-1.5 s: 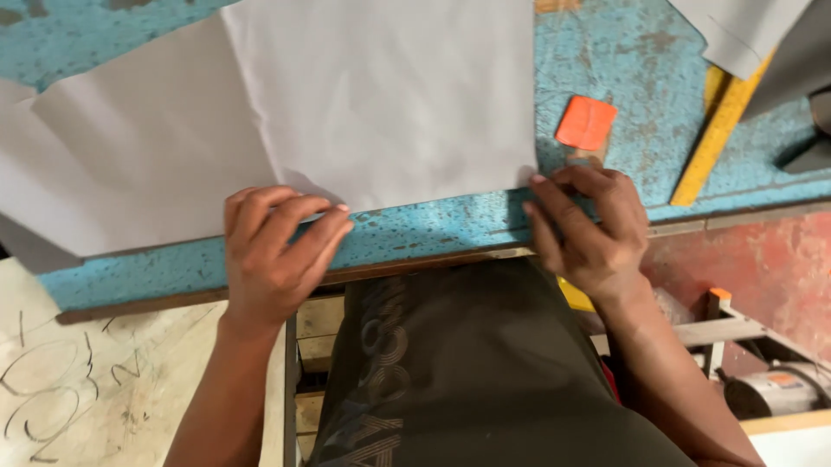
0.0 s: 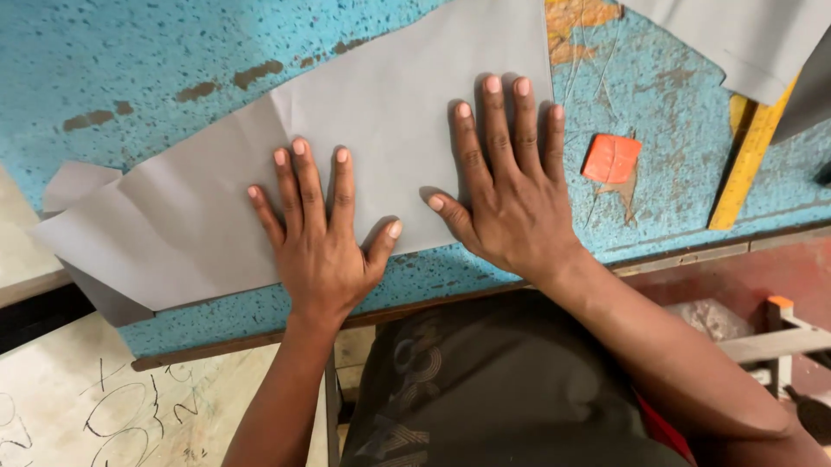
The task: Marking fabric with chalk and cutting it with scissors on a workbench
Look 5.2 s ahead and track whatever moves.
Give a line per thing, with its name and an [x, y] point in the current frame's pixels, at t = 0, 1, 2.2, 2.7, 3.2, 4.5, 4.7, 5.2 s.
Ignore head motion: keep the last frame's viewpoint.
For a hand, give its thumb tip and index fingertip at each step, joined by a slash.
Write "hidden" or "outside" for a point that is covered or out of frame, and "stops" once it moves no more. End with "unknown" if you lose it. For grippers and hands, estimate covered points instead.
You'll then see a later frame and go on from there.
curved light grey fabric piece: [740, 36] [740, 36] hidden hidden outside [390, 152] [394, 160] [418, 160]
left hand: [400, 221]/[341, 150] [321, 228]/[249, 166] [287, 207]/[246, 171] [321, 198]/[295, 161] [743, 44]/outside [206, 267]/[215, 240] [267, 258]/[270, 246] [301, 267]/[301, 262]
right hand: [425, 201]/[457, 105] [446, 209]/[477, 106] unknown

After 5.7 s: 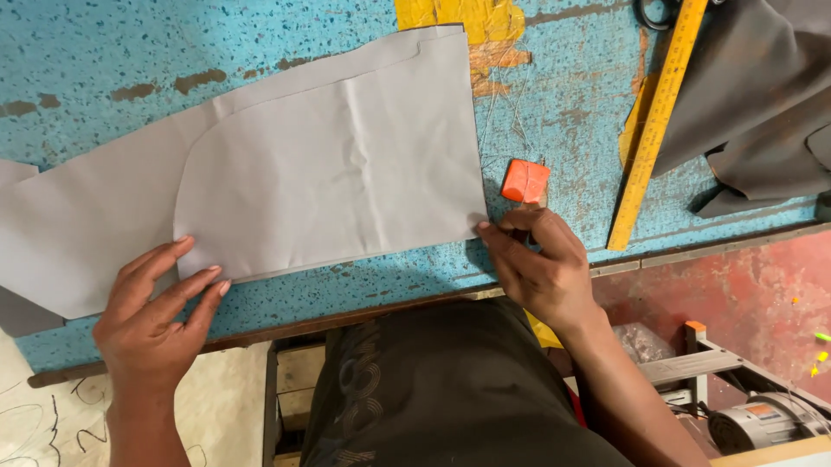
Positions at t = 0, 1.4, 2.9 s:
left hand: [220, 274]/[214, 269] [222, 278]/[222, 283] [306, 244]/[286, 205]

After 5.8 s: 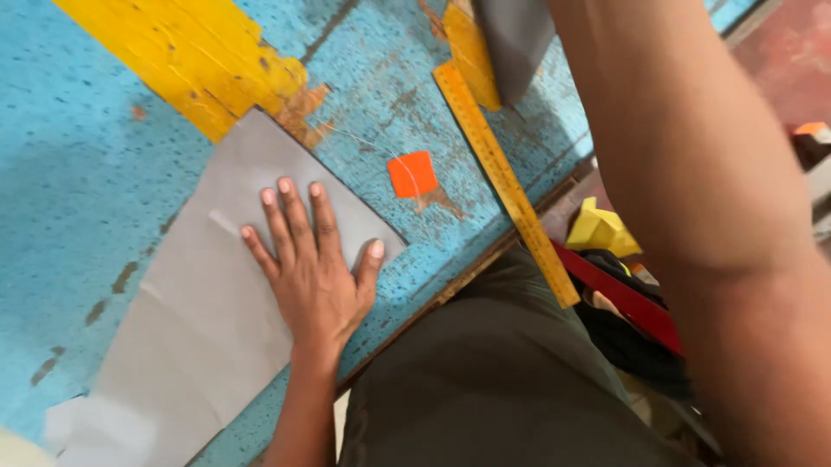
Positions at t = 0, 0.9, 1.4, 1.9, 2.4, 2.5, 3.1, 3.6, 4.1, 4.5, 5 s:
black tailor scissors: hidden [375, 69] [474, 284] [487, 320] [467, 303] [465, 300] [471, 300] [471, 298] [447, 281] [449, 281] [434, 269]
dark grey fabric scrap: [517, 39] [534, 68] stops
right hand: [488, 56]/[539, 14] [467, 91]/[457, 85] [518, 359]/[542, 334] [503, 401]/[544, 371] [472, 382]/[528, 354] [466, 377]/[522, 350] [473, 371]/[529, 351] [477, 368]/[530, 353] [448, 356]/[510, 335] [458, 358]/[516, 339] [435, 346]/[483, 326]

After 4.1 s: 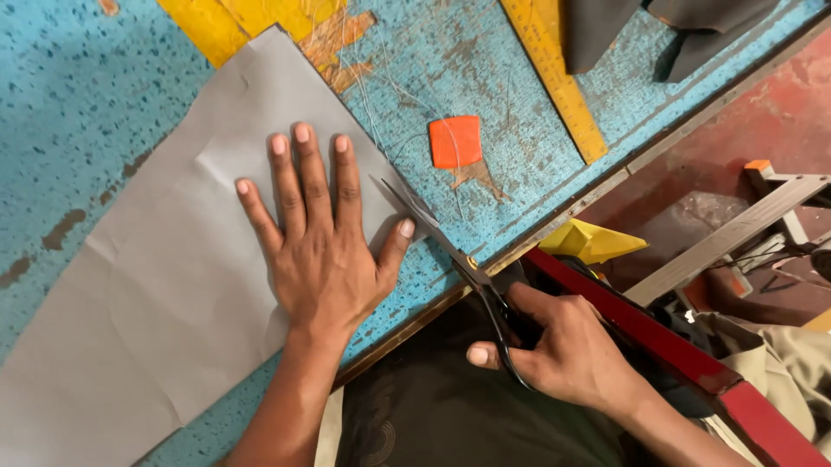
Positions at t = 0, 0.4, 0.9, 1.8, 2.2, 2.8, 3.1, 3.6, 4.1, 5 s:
black tailor scissors: [473, 269] [473, 270] [462, 254] [460, 251] [501, 290] [484, 278] [454, 250] [454, 244] [442, 230] [433, 219]
right hand: [471, 352]/[538, 333] [480, 355]/[544, 338] [461, 340]/[510, 321] [457, 342]/[517, 320] [512, 376]/[559, 358] [492, 366]/[542, 346] [453, 342]/[515, 320] [457, 330]/[512, 315] [432, 319]/[495, 306] [426, 307]/[493, 297]

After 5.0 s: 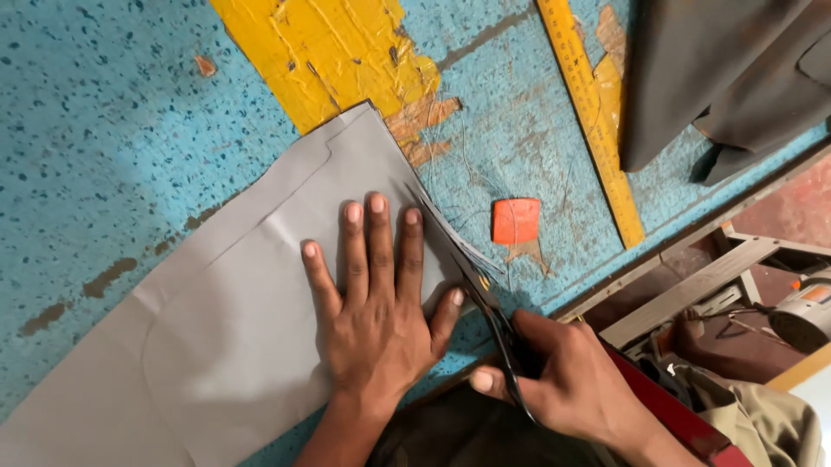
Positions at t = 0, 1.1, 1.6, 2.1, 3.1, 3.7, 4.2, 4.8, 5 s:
black tailor scissors: [482, 285] [459, 244] [446, 220] [445, 215] [472, 233] [451, 189] [524, 292] [577, 393] [547, 387]
thin grey fabric strips: [465, 244] [465, 244] [465, 244] [465, 244] [465, 244] [465, 244] [453, 157] [541, 127] [541, 127]
left hand: [460, 285]/[414, 209] [467, 284]/[415, 209] [456, 285]/[414, 208] [449, 286]/[417, 210] [473, 292]/[420, 214] [471, 292]/[419, 213] [475, 290]/[422, 212] stops
right hand: [475, 376]/[537, 368] [452, 333]/[512, 324] [443, 307]/[496, 306] [436, 300]/[495, 301] [465, 326]/[527, 315] [475, 270]/[509, 276] [533, 387]/[573, 390] outside outside/[589, 465]

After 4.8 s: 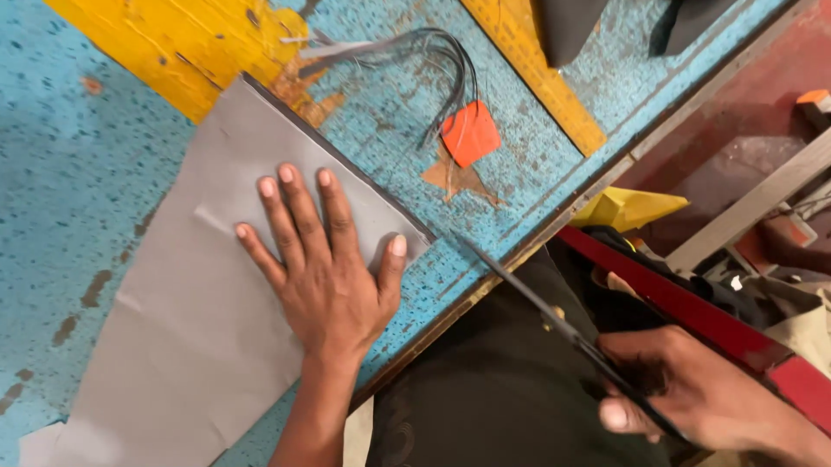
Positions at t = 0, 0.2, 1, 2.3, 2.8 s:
black tailor scissors: [556, 320] [529, 320] [500, 309] [493, 295] [483, 285]
right hand: [594, 407]/[628, 405] [547, 412]/[583, 391] [538, 385]/[553, 382] [488, 372]/[548, 360] [484, 372]/[537, 358]

